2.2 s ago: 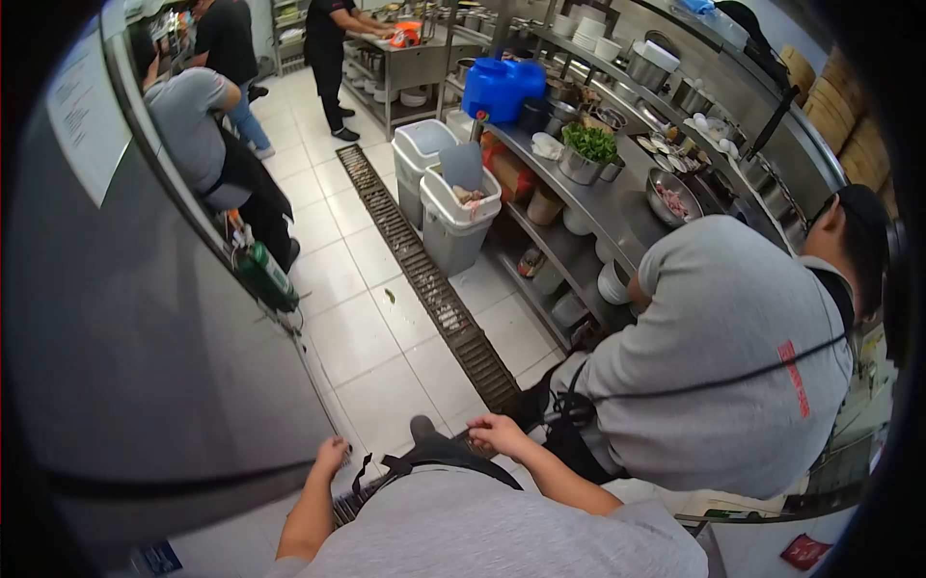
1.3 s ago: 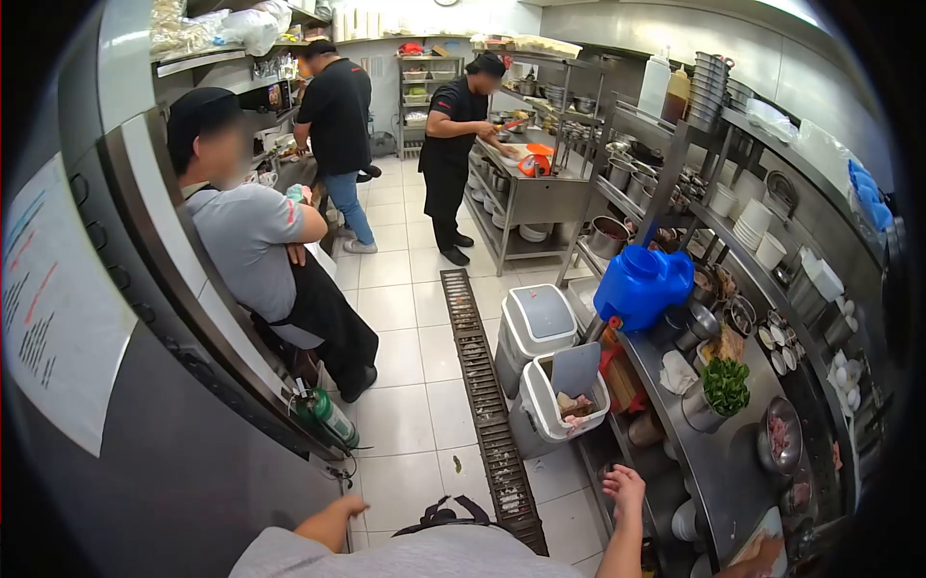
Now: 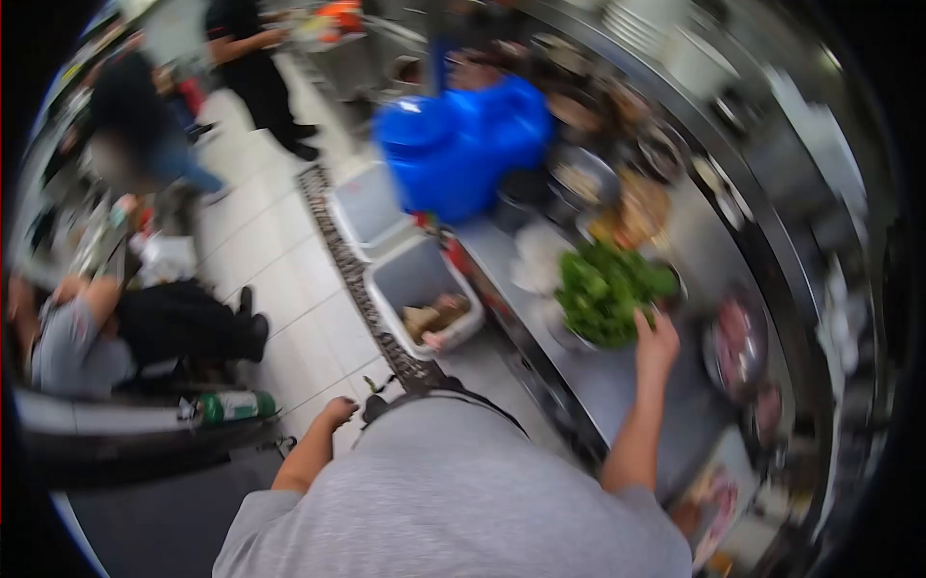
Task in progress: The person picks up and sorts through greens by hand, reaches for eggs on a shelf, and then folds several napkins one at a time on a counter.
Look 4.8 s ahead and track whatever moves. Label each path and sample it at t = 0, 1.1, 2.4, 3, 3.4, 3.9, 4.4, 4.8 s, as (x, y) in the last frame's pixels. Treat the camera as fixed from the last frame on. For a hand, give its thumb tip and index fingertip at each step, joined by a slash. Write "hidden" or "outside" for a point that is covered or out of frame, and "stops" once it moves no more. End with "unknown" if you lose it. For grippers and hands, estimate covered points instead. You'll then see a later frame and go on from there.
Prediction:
leafy green sprig: hidden (646, 285) (620, 338) (508, 294) (454, 281) (421, 248) (416, 262) (421, 277)
left hand: (359, 408)/(355, 407) (348, 430)/(345, 440) (360, 402)/(358, 400) (357, 409)/(353, 407) (446, 341)/(453, 299) (423, 313)/(437, 307) (420, 324)/(434, 311) (430, 321)/(435, 308)
right hand: (639, 316)/(647, 310) (651, 304)/(656, 299) (686, 442)/(703, 388) (580, 330)/(581, 295) (502, 238)/(497, 235) (456, 323)/(444, 304) (431, 332)/(432, 323) (446, 333)/(447, 323)

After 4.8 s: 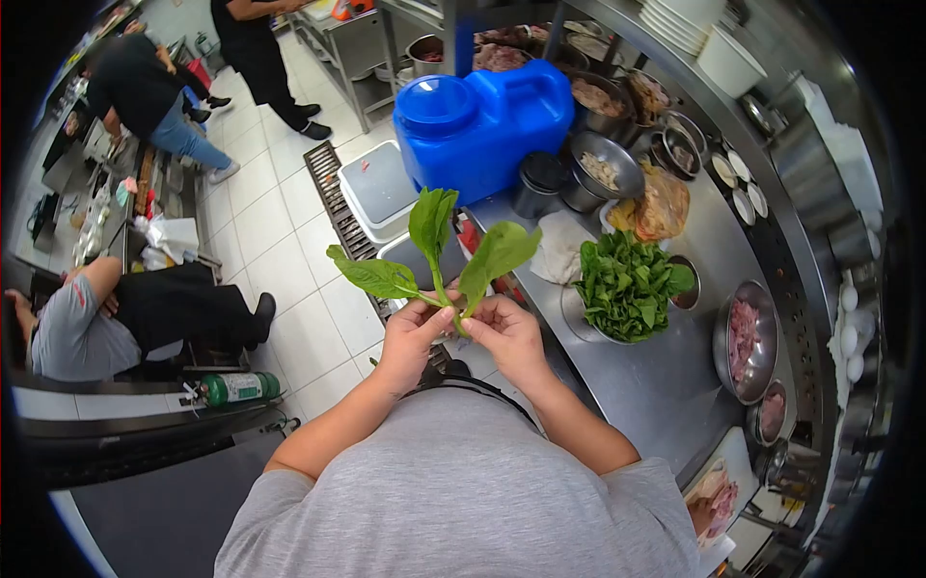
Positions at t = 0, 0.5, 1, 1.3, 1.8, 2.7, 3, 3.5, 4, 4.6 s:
leafy green sprig: (441, 263) (505, 264) (526, 275) (715, 276) (661, 273) (614, 257) hidden hidden hidden hidden
left hand: (450, 311)/(456, 296) (506, 323)/(514, 314) (499, 333)/(510, 317) (506, 327)/(511, 310) (447, 371)/(450, 362) (307, 443)/(312, 439) (284, 391)/(283, 389) (320, 356)/(323, 355) (312, 366)/(325, 354) (340, 383)/(356, 360)
right hand: (466, 324)/(468, 313) (517, 330)/(522, 324) (508, 328)/(524, 309) (676, 282)/(684, 278) (649, 290)/(665, 287) (628, 271)/(655, 247) (437, 363)/(448, 337) (453, 535)/(456, 534) (488, 554)/(516, 569) (458, 531)/(471, 534)

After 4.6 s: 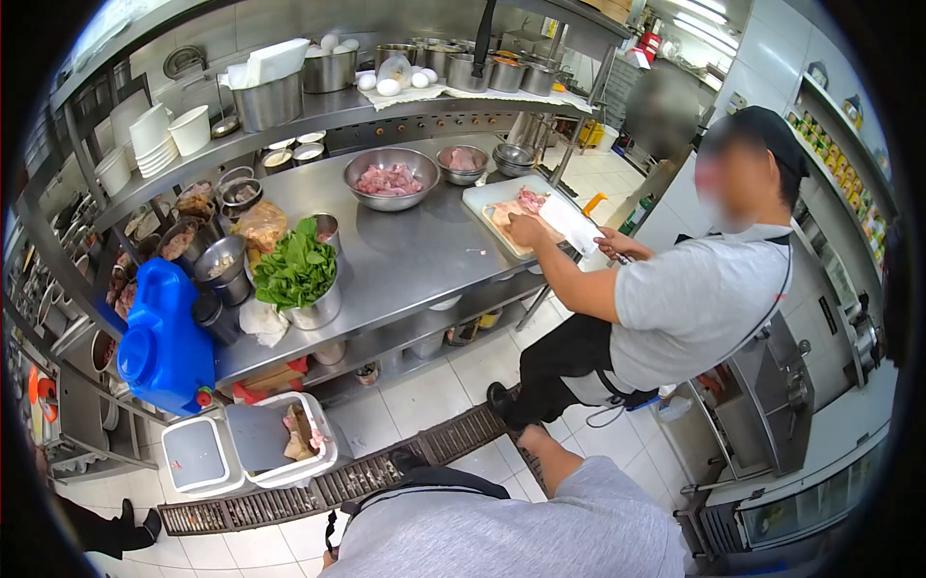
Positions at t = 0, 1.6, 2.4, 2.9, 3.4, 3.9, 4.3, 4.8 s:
white egg: (388, 87) (388, 87) hidden hidden (353, 23) (317, 34) (321, 29) (338, 34)
left hand: (352, 535)/(334, 519) (322, 540)/(311, 538) (313, 383)/(312, 387) (253, 243)/(251, 237) (259, 262)/(260, 257) (256, 283)/(257, 282) (256, 293)/(255, 293) (255, 288)/(255, 289)
right hand: (517, 445)/(524, 433) (338, 255)/(335, 218) (374, 86)/(372, 82) (355, 82)/(357, 66) (356, 25)/(363, 17) (310, 31)/(310, 27) (313, 38)/(313, 32) (323, 26)/(327, 27)

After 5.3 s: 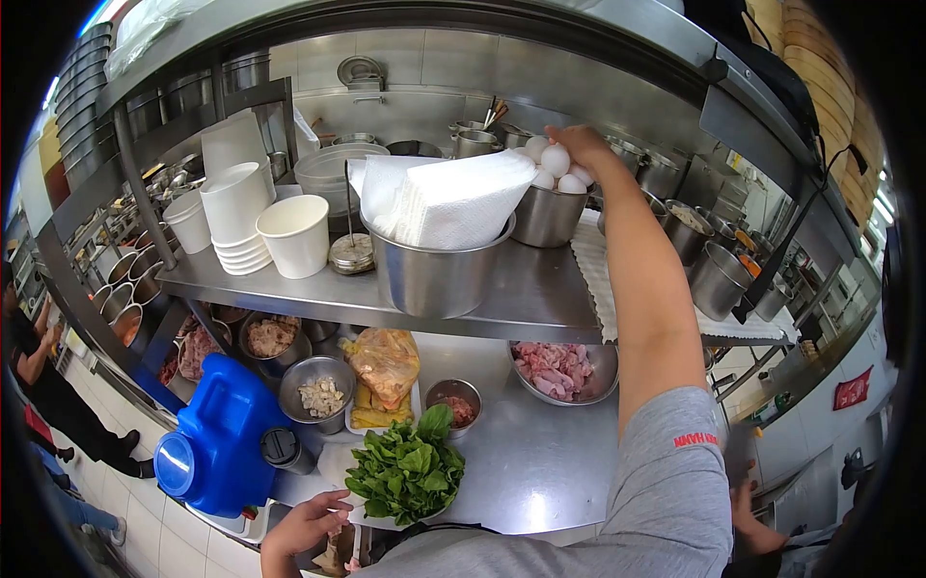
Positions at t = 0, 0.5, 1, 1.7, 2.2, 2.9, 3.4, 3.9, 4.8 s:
right hand: (543, 128)/(551, 142) (565, 118)/(555, 143) (575, 135)/(574, 158) (560, 161)/(568, 146) (559, 178)/(575, 146) (651, 290)/(655, 265) (651, 299)/(660, 281) (647, 292)/(652, 266) outside

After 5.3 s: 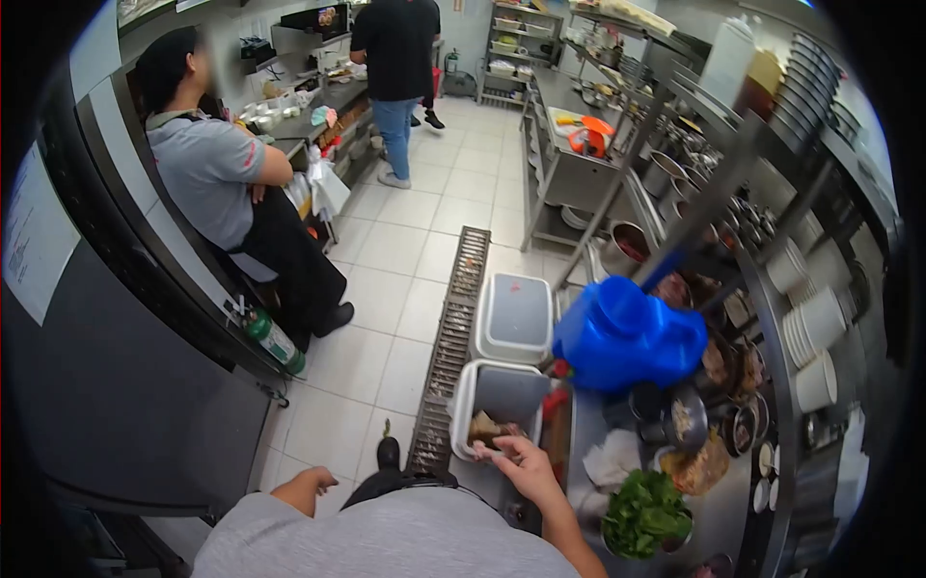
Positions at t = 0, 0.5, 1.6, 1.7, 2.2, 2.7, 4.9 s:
left hand: (342, 481)/(331, 488) (332, 368)/(327, 372) (441, 173)/(440, 175) (491, 174)/(493, 174) (685, 226)/(706, 209) (691, 237)/(710, 226) unknown
right hand: (496, 469)/(497, 447) (411, 322)/(439, 307) (568, 106)/(587, 104) (645, 129)/(666, 128) unknown

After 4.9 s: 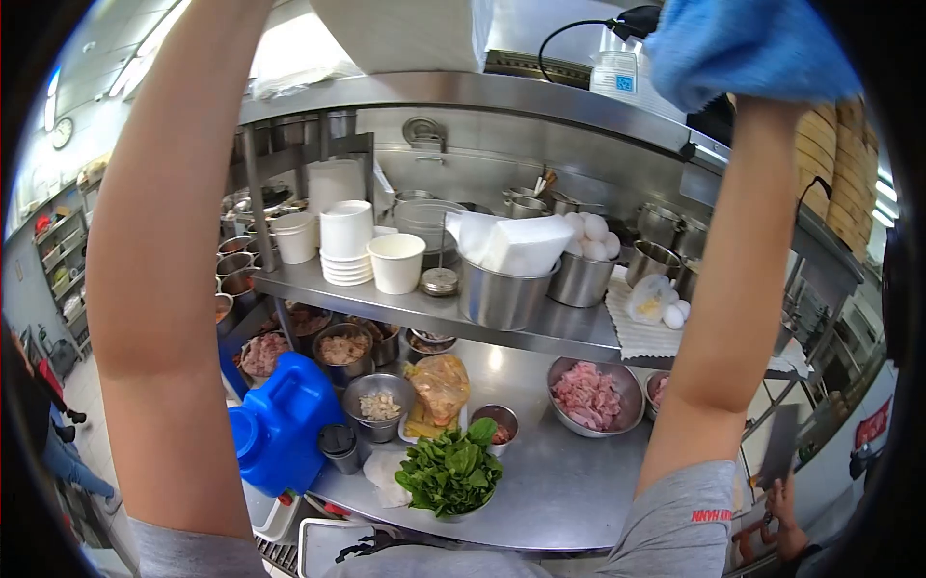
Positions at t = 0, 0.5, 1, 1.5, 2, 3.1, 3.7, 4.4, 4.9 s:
blue cloth: hidden (438, 49) (46, 304) hidden hidden hidden hidden hidden hidden
plastic-wrapped pack of white napkins: hidden (58, 280) (148, 574) hidden (139, 553) (65, 419) (47, 373) (61, 326) (53, 316)

